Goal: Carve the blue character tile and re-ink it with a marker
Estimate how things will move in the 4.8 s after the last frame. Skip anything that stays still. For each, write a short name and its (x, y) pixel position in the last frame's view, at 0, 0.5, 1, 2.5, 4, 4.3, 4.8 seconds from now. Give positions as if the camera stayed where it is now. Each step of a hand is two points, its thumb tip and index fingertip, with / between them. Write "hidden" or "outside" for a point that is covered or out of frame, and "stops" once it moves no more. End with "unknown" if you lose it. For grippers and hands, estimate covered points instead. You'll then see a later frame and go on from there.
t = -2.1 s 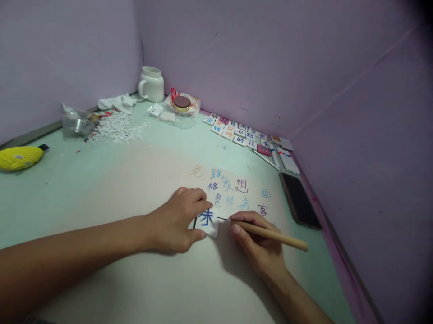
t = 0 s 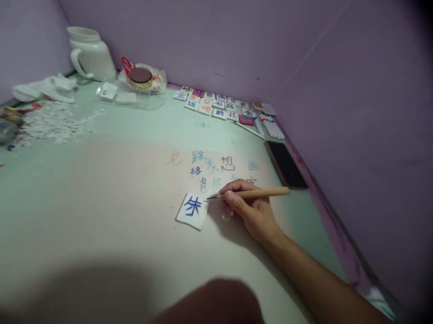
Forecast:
wooden-handled carving knife: (249, 194) (252, 188) (251, 196) (249, 203) (242, 230) (248, 247) (238, 249)
right hand: (224, 191)/(224, 194) (237, 183)/(227, 192) (224, 193)/(222, 193) (221, 201)/(218, 199) (218, 227)/(213, 219) (222, 244)/(217, 240) (220, 242)/(208, 230)

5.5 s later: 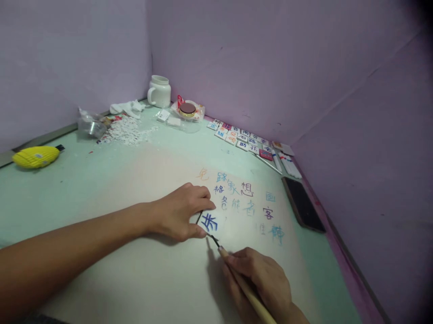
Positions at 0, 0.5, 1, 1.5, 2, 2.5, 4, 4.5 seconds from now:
wooden-handled carving knife: (244, 283) (254, 288) (245, 281) (244, 281) (238, 281) (240, 281) (243, 273) (258, 282)
right hand: (229, 266)/(227, 266) (235, 269)/(228, 263) (231, 267)/(224, 255) (228, 262)/(220, 251) (228, 262)/(218, 260) (225, 258)/(219, 260) (226, 256)/(218, 251) (241, 263)/(232, 259)

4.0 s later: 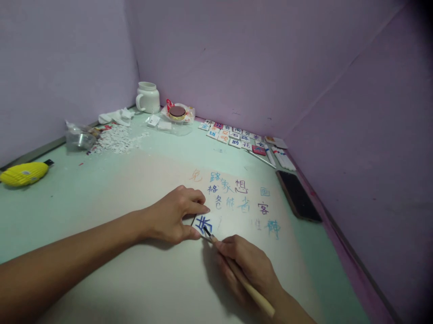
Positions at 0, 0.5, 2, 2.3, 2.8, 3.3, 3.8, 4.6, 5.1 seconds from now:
wooden-handled carving knife: (239, 272) (253, 279) (240, 276) (256, 269) (240, 276) (250, 261) (251, 249) (253, 230) (256, 239)
left hand: (200, 236)/(208, 221) (201, 236)/(210, 216) (200, 236)/(207, 219) (201, 237)/(208, 220) (199, 236)/(207, 219) (200, 237)/(207, 220) (201, 236)/(209, 220) (192, 228)/(211, 219) (206, 240)/(208, 217)
right hand: (222, 256)/(214, 252) (236, 261)/(227, 258) (229, 259)/(219, 254) (234, 259)/(230, 242) (226, 258)/(218, 252) (230, 254)/(222, 244) (231, 243)/(225, 240) (240, 225)/(233, 228) (237, 231)/(233, 231)

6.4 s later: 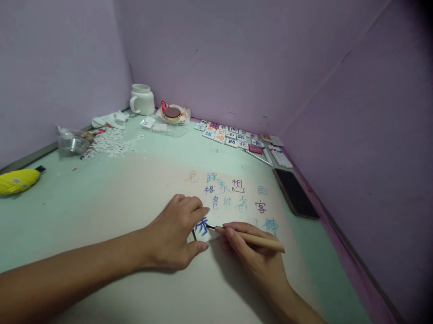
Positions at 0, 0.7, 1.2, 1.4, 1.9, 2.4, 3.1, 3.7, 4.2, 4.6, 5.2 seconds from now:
wooden-handled carving knife: (246, 238) (247, 233) (254, 226) (255, 226) (252, 227) (252, 229) (251, 229) (247, 225) (252, 221) (250, 225) (245, 233)
right hand: (225, 229)/(221, 230) (229, 231)/(224, 232) (239, 223)/(237, 223) (239, 223)/(236, 223) (241, 223)/(232, 225) (234, 226)/(232, 229) (238, 224)/(231, 222) (230, 224)/(226, 224) (236, 224)/(236, 221) (234, 229)/(236, 219) (229, 234)/(229, 231)

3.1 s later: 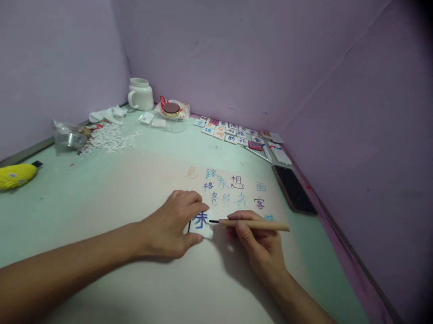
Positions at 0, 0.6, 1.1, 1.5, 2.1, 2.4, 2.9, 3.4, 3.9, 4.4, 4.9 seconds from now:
wooden-handled carving knife: (250, 224) (245, 221) (251, 217) (248, 220) (244, 228) (245, 233) (246, 235) (248, 238) (260, 242) (255, 231) (261, 226)
right hand: (236, 220)/(230, 218) (229, 220)/(224, 220) (235, 220)/(235, 217) (233, 224)/(235, 215) (227, 230)/(228, 227) (231, 234)/(231, 234) (229, 235)/(229, 234) (232, 237)/(232, 235) (237, 236)/(233, 233) (236, 233)/(232, 225) (238, 223)/(238, 221)

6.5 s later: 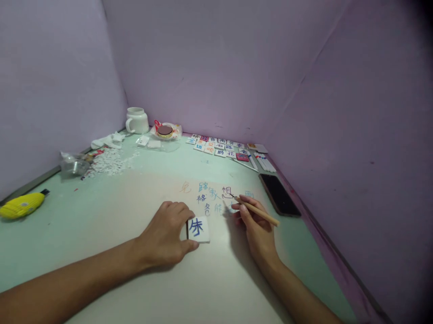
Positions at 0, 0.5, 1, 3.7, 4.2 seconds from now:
wooden-handled carving knife: (254, 209) (254, 210) (252, 212) (213, 177) (213, 177)

